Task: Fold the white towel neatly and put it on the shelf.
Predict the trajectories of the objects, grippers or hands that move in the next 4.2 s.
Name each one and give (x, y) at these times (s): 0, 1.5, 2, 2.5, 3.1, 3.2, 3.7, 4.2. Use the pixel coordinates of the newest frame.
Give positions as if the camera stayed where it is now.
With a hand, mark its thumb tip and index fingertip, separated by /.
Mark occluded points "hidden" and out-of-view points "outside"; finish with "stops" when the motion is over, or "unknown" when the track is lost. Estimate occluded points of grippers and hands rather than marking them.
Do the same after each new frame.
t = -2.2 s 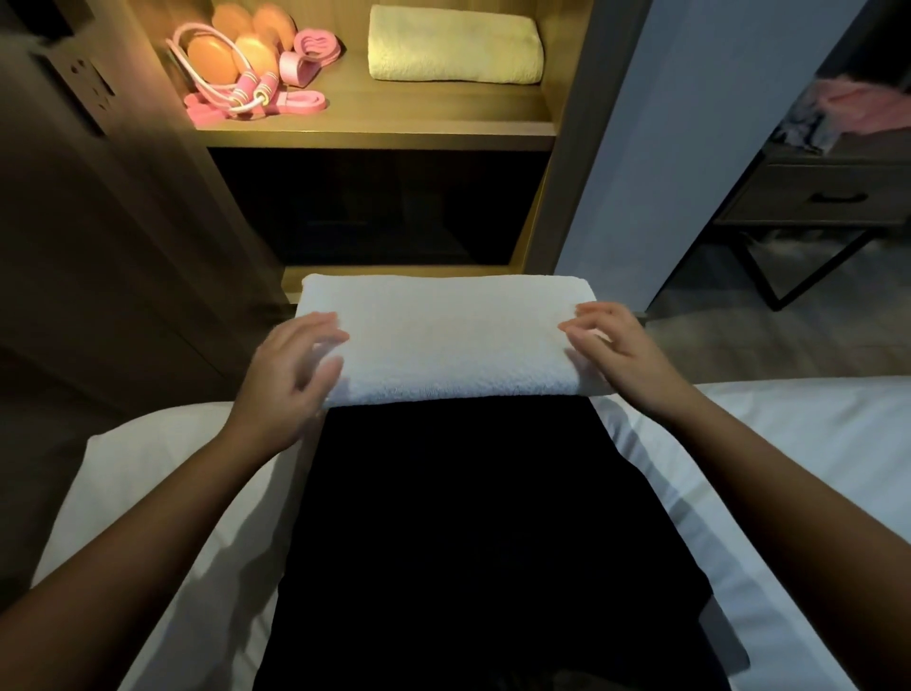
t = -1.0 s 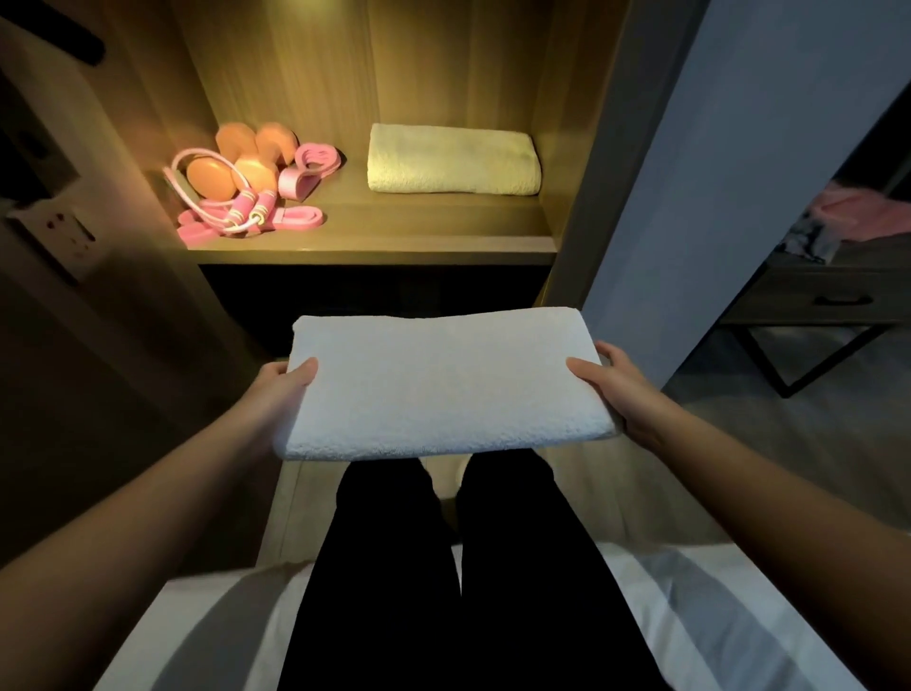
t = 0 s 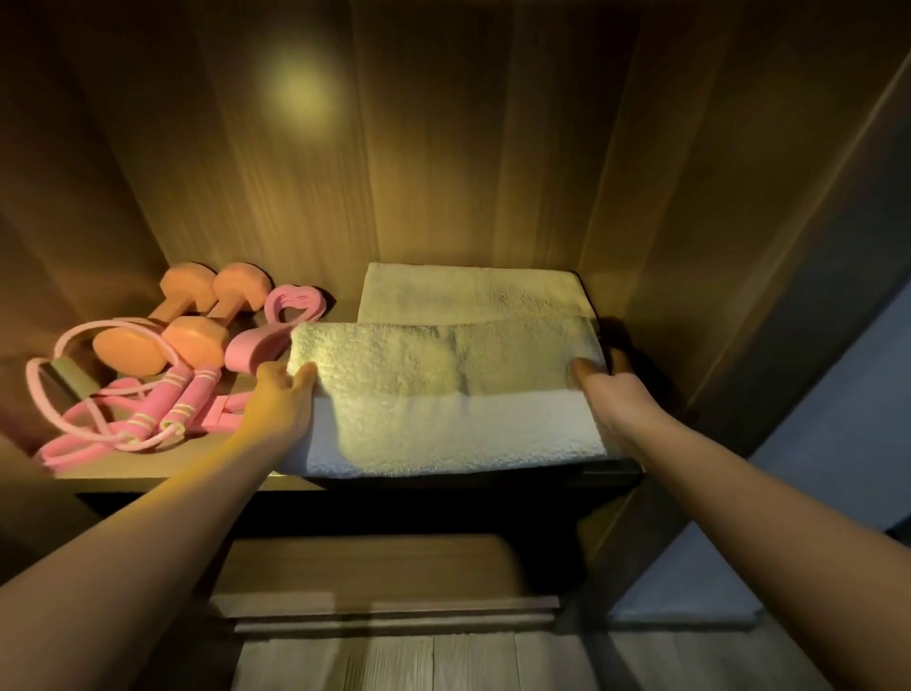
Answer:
white towel: (448, 396) (478, 391) stops
left hand: (307, 362)/(292, 376) (463, 383)/(459, 342) (436, 378)/(425, 327) (452, 385)/(449, 335) (457, 377)/(443, 341) (445, 373)/(425, 341) (431, 376)/(423, 340) (420, 371)/(389, 342)
right hand: (575, 355)/(604, 345) (488, 383)/(495, 344) (533, 368)/(540, 338) (519, 371)/(515, 337) (517, 380)/(520, 345) (529, 379)/(536, 344) (453, 372)/(444, 343) (536, 376)/(555, 345)

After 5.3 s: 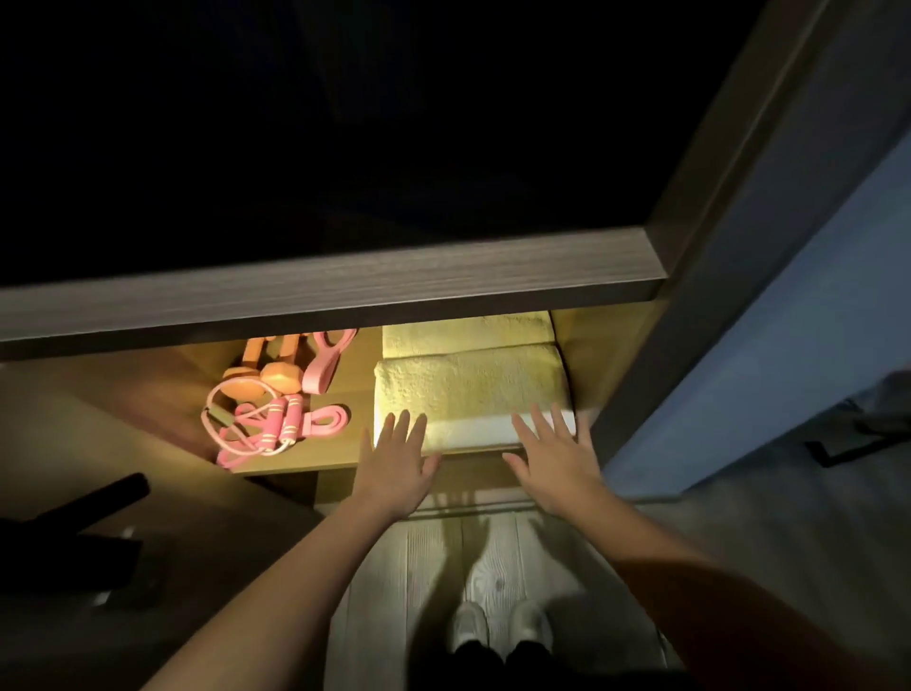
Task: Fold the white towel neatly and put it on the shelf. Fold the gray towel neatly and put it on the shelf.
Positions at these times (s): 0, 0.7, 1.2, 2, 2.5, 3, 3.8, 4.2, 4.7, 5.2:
gray textured towel: hidden (886, 370) (886, 370) (886, 370) (886, 370) outside outside outside (677, 560) (464, 532)
pink towel: hidden outside outside outside outside outside outside outside (873, 529) (544, 500)
left hand: (436, 448)/(419, 411) (713, 512)/(690, 468) outside outside/(903, 336) (850, 342)/(817, 334) outside outside outside (692, 583)/(665, 536) (463, 543)/(453, 499)
right hand: (505, 449)/(515, 411) (737, 517)/(742, 471) outside outside (907, 346)/(878, 318) outside outside outside (732, 474)/(749, 475) (497, 462)/(498, 462)

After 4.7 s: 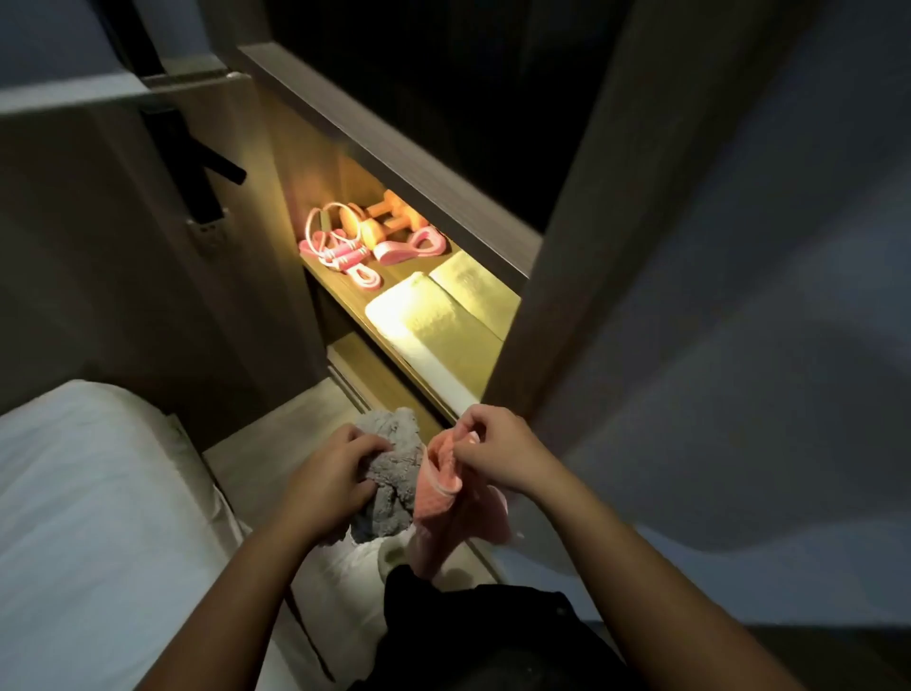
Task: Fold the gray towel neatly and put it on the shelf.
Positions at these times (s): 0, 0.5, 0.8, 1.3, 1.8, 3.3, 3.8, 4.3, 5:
gray textured towel: (389, 473) (323, 342) (304, 305) (259, 361) (79, 426) (175, 481) (144, 487) (168, 446) (213, 480)
pink towel: (453, 502) (341, 316) (292, 287) (180, 392) outside (69, 503) (25, 478) stops
left hand: (374, 478)/(394, 445) (313, 339)/(335, 319) (288, 300)/(316, 291) (249, 360)/(270, 352) (93, 421)/(87, 424) (151, 436)/(167, 447) (179, 462)/(203, 446) (205, 408)/(212, 408) (229, 434)/(234, 433)
right hand: (458, 445)/(458, 445) (367, 315)/(365, 311) (339, 286)/(336, 283) (257, 384)/(252, 380) (76, 450)/(58, 450) (210, 498)/(210, 492) (159, 476)/(181, 487) (181, 463)/(197, 459) (237, 462)/(243, 468)

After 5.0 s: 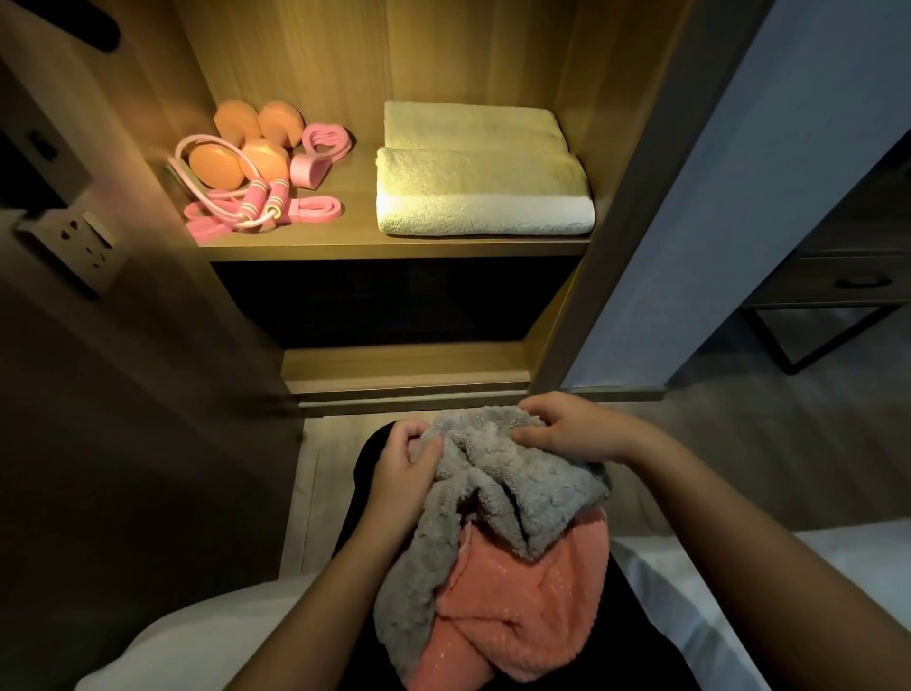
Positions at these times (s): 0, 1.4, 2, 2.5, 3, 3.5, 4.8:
gray textured towel: (515, 470) (518, 424) (440, 320) (480, 252) (469, 220) (468, 220) (472, 233)
left hand: (440, 433)/(437, 432) (484, 366)/(503, 338) (390, 280)/(380, 276) (376, 185)/(374, 189) (384, 159)/(382, 173) (424, 168)/(416, 138) (407, 286)/(387, 276)
right hand: (505, 431)/(508, 436) (478, 360)/(469, 363) (560, 269)/(561, 276) (579, 172)/(572, 179) (545, 156)/(545, 167) (505, 170)/(511, 142) (537, 279)/(553, 270)

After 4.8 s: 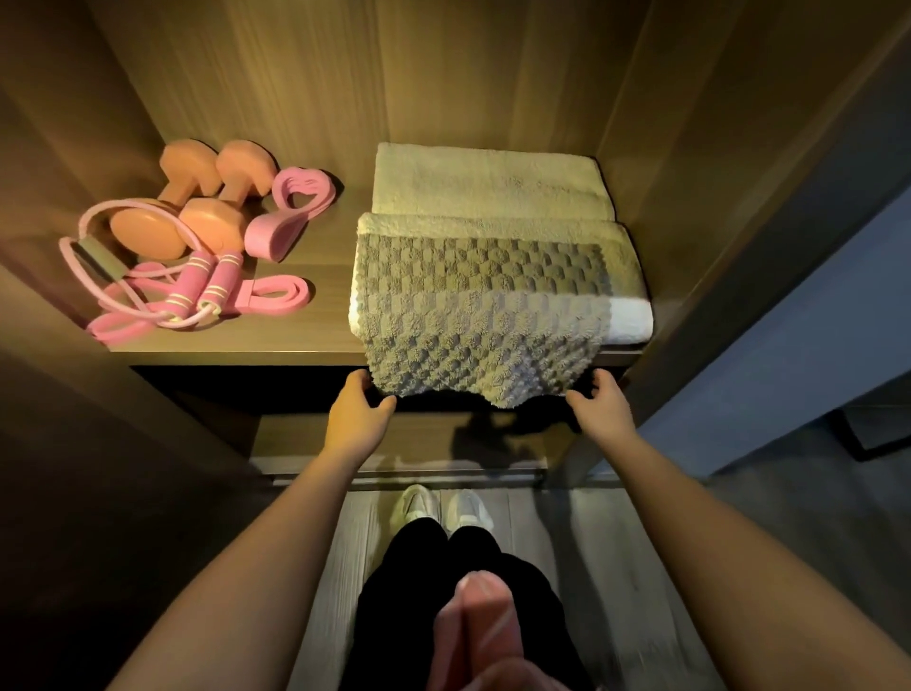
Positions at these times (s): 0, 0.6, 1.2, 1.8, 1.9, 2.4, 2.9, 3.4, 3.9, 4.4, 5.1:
gray textured towel: (484, 316) (482, 342) (490, 302) (486, 293) (487, 293) (485, 292) (484, 292) (484, 291) (485, 287) (516, 439) (468, 589)
left hand: (393, 395)/(370, 375) (371, 426)/(367, 425) (359, 289)/(357, 308) (374, 247)/(370, 242) (378, 248)/(369, 236) (381, 246)/(389, 235) (388, 255)/(385, 244) (375, 249)/(367, 242) (338, 251)/(328, 251) (263, 378)/(275, 379) (187, 499)/(208, 505)
right hand: (567, 389)/(588, 371) (588, 420)/(588, 421) (623, 286)/(632, 319) (581, 248)/(588, 258) (574, 249)/(583, 257) (583, 252)/(605, 251) (578, 257)/(604, 251) (575, 256)/(603, 251) (620, 259)/(634, 240) (755, 381)/(726, 387) (735, 485)/(696, 511)

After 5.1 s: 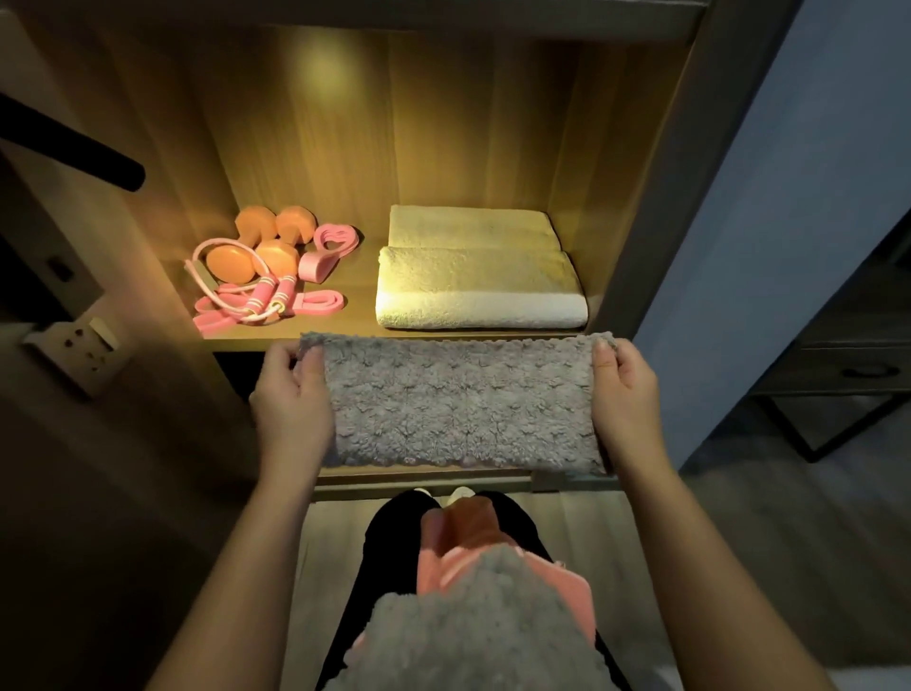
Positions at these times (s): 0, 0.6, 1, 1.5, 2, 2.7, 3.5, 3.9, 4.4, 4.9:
gray textured towel: (458, 402) (447, 446) (468, 356) (469, 259) (468, 265) (476, 270) (477, 269) (468, 268) (446, 255) (426, 258)
left hand: (314, 345)/(320, 355) (314, 424)/(319, 440) (355, 339)/(361, 356) (390, 242)/(386, 255) (451, 259)/(446, 222) (446, 247)/(433, 213) (485, 271)/(476, 245) (485, 272)/(475, 245) (468, 227)/(475, 238) (395, 256)/(397, 236)
right hand: (597, 341)/(586, 367) (565, 417)/(553, 421) (577, 332)/(577, 353) (551, 244)/(555, 254) (483, 252)/(483, 231) (516, 272)/(532, 255) (565, 284)/(559, 291) (536, 261)/(544, 266) (472, 246)/(464, 237) (446, 291)/(437, 260)

